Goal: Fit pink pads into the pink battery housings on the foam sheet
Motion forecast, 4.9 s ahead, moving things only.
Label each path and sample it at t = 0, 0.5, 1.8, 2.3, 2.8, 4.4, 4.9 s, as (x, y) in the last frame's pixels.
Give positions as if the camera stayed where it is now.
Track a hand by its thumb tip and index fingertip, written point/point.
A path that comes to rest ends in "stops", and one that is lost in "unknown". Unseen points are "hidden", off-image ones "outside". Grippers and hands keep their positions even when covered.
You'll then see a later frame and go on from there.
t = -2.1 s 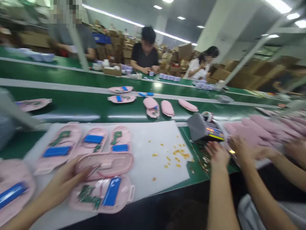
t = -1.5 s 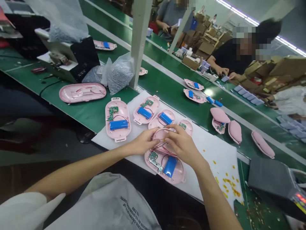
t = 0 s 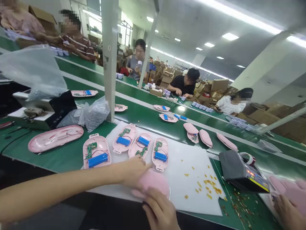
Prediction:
pink oval pad with wires: (153, 183) (162, 115) hidden (172, 127) stops
pink housing with blue battery: (152, 190) (161, 118) hidden (172, 130) stops
pink oval pad with wires: hidden hidden hidden hidden outside (149, 163) (154, 163)
pink housing with blue battery: (168, 118) (168, 118) hidden (151, 181) (152, 186) stops
left hand: (138, 193)/(147, 175) (166, 123)/(158, 120) unknown
right hand: (149, 206)/(145, 202) (232, 162)/(232, 153) outside unknown

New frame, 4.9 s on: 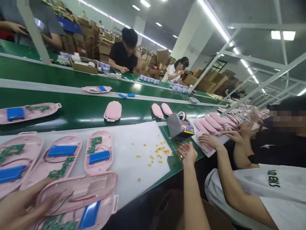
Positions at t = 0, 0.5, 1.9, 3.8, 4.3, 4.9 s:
pink oval pad with wires: (91, 175) (90, 178) (90, 210) (117, 109) stops
pink housing with blue battery: (79, 216) (79, 216) (80, 229) (117, 112) stops
pink oval pad with wires: hidden hidden hidden hidden (119, 210) (105, 188)
pink housing with blue battery: (28, 112) (28, 112) (28, 112) (110, 196) (88, 214) (97, 207)

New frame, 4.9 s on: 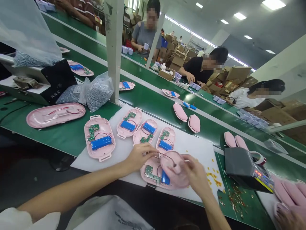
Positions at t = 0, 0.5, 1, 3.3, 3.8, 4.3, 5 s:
pink oval pad with wires: (175, 168) (167, 164) (163, 159) hidden hidden (161, 158) (158, 158)
left hand: (158, 153)/(160, 154) (159, 161)/(160, 161) (160, 157)/(159, 155) unknown
right hand: (179, 166)/(175, 166) (175, 158)/(167, 154) (170, 156)/(163, 153) (239, 178)/(235, 182) (263, 186)/(247, 187) (258, 183)/(251, 187) (156, 154)/(156, 159)

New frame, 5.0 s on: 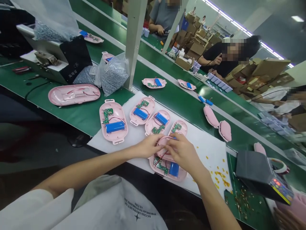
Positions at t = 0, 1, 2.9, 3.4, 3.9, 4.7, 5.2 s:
pink oval pad with wires: (167, 148) (169, 148) (216, 120) stops
pink oval pad with wires: hidden hidden hidden hidden outside (211, 178) (214, 186)
pink housing with blue battery: (154, 82) (154, 82) hidden hidden (161, 156) (168, 166) (195, 192)
right hand: (168, 145)/(168, 150) (170, 142)/(173, 141) unknown

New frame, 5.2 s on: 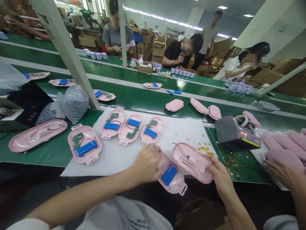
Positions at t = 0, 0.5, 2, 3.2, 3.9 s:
pink oval pad with wires: (193, 162) (181, 162) (163, 143) (163, 144) (161, 146)
pink housing with blue battery: (168, 174) (165, 171) (150, 177) stops
left hand: (171, 168)/(165, 156) (154, 153)/(155, 156) (159, 145)/(160, 145) (155, 152)/(154, 148) (158, 150)/(154, 144)
right hand: (203, 163)/(199, 155) (195, 157)/(191, 155) (163, 144)/(165, 141) (161, 139)/(168, 140) (162, 141)/(165, 142)

